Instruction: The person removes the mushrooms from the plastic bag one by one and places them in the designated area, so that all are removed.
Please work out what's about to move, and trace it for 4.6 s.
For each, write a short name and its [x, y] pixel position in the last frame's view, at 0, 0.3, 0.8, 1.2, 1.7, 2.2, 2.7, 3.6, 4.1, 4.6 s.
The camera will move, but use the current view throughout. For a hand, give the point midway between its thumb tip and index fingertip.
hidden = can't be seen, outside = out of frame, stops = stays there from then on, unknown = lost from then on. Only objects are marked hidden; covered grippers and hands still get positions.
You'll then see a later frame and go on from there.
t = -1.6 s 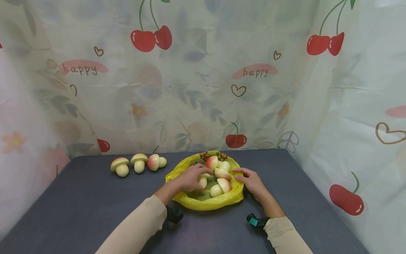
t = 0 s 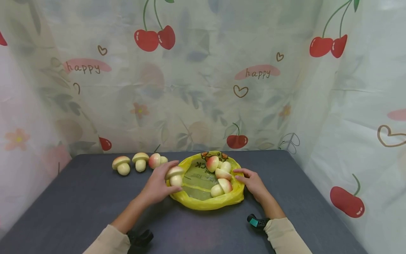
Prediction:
toy mushroom with pink cap: [175, 176] [165, 178] [142, 184] [127, 184] [111, 184] [103, 179] [102, 174] stops
left hand: [181, 173] [170, 176] [149, 181] [134, 180] [118, 180] [110, 176] [109, 170] stops

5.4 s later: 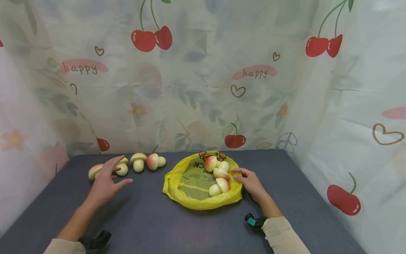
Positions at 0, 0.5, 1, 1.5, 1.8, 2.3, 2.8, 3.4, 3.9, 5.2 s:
toy mushroom with pink cap: [219, 187] [219, 187] [219, 187] [219, 187] [219, 187] [219, 187] [219, 187] [222, 186] [219, 183] [184, 164]
left hand: [131, 166] [158, 168] [184, 174] [201, 172] [209, 175] [216, 179] [221, 182] [223, 183] [219, 179] [183, 160]

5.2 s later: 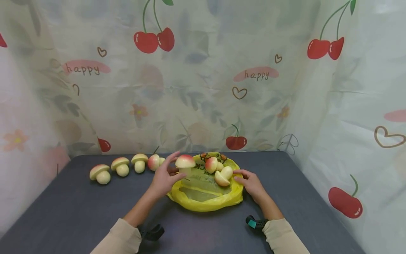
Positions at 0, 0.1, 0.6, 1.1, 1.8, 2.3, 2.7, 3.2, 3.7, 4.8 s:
toy mushroom with pink cap: [185, 165] [180, 164] [163, 167] [153, 177] [135, 184] [121, 185] [116, 184] [112, 184] [112, 184] hidden
left hand: [184, 161] [179, 159] [164, 164] [154, 173] [139, 180] [126, 179] [119, 179] [115, 178] [114, 178] [136, 169]

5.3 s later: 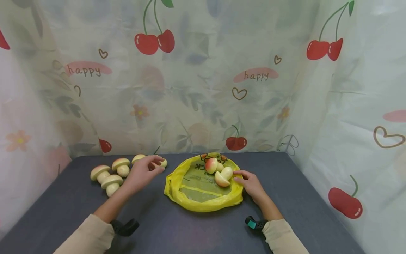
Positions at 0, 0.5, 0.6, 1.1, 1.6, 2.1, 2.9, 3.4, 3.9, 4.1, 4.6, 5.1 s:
toy mushroom with pink cap: [223, 177] [223, 177] [223, 177] [223, 177] [223, 177] [222, 180] [222, 179] [218, 177] [204, 171] [198, 170] [182, 168] [166, 174]
left hand: [166, 163] [197, 159] [202, 157] [210, 150] [221, 157] [222, 166] [221, 170] [218, 169] [203, 165] [196, 164] [179, 166] [165, 169]

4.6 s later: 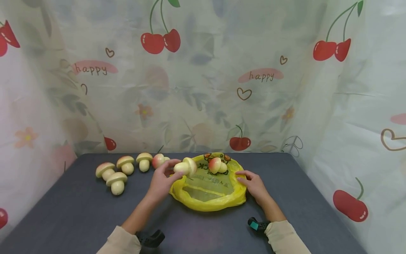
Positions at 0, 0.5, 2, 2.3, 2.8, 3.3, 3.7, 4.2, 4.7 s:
toy mushroom with pink cap: [186, 167] [170, 173] [150, 182] [151, 182] [145, 180] [144, 181] [140, 179] [137, 178] [136, 178]
left hand: [183, 165] [169, 168] [156, 175] [158, 175] [152, 174] [149, 176] [145, 175] [142, 175] [140, 175]

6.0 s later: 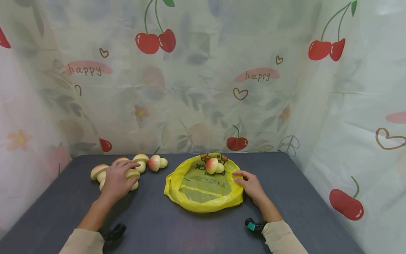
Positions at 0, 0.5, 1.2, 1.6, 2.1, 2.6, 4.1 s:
toy mushroom with red cap: [214, 166] [214, 166] [214, 166] [214, 166] [214, 166] [214, 166] [214, 179]
left hand: [142, 170] [162, 169] [180, 166] [187, 163] [202, 161] [214, 164] [216, 178]

